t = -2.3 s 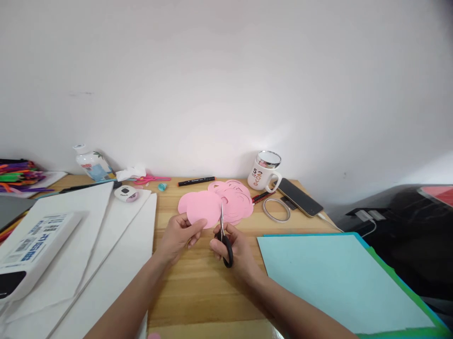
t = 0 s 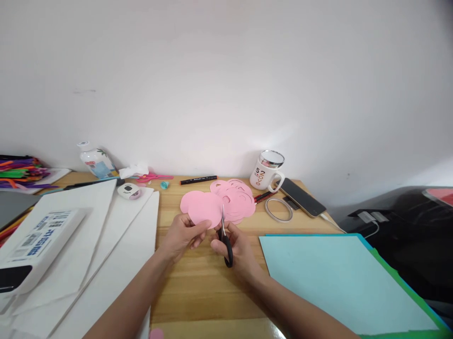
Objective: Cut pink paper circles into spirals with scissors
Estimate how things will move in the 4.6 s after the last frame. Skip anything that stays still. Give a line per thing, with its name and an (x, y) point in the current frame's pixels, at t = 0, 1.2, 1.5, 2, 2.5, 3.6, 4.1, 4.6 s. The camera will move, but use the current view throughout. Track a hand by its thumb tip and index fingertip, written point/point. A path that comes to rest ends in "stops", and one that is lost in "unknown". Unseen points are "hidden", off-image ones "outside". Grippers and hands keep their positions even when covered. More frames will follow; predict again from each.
right hand: (209, 246)/(217, 232) (210, 244)/(218, 232) (212, 242)/(219, 232) (209, 244)/(217, 238) (210, 245)/(218, 233) (210, 245)/(219, 223) stops

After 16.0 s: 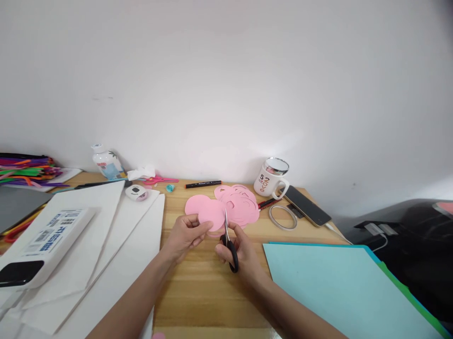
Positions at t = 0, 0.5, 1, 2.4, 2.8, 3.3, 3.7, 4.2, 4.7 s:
right hand: (214, 248)/(221, 228) (215, 247)/(219, 231) (208, 255)/(217, 233) (211, 251)/(217, 232) stops

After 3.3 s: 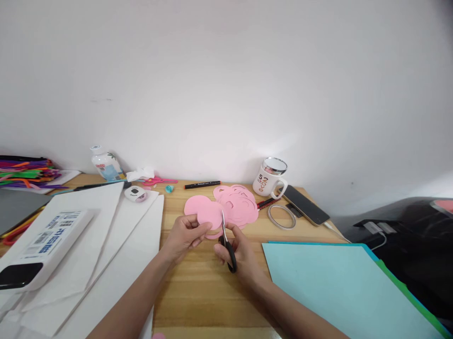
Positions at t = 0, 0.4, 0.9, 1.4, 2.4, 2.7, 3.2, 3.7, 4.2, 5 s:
left hand: (213, 224)/(204, 233) (211, 219)/(203, 229) (218, 230)/(210, 238) (215, 224)/(205, 234) (213, 223)/(201, 234) (208, 216)/(201, 227) (215, 226)/(207, 236) (214, 227)/(207, 235) (215, 226)/(207, 235) (212, 221)/(201, 232)
right hand: (213, 246)/(219, 229) (212, 247)/(218, 231) (212, 250)/(219, 230) (212, 249)/(219, 231) (210, 248)/(219, 229) (212, 248)/(218, 230) (208, 258)/(216, 231) (207, 256)/(216, 231) (208, 253)/(216, 230) (209, 251)/(217, 230)

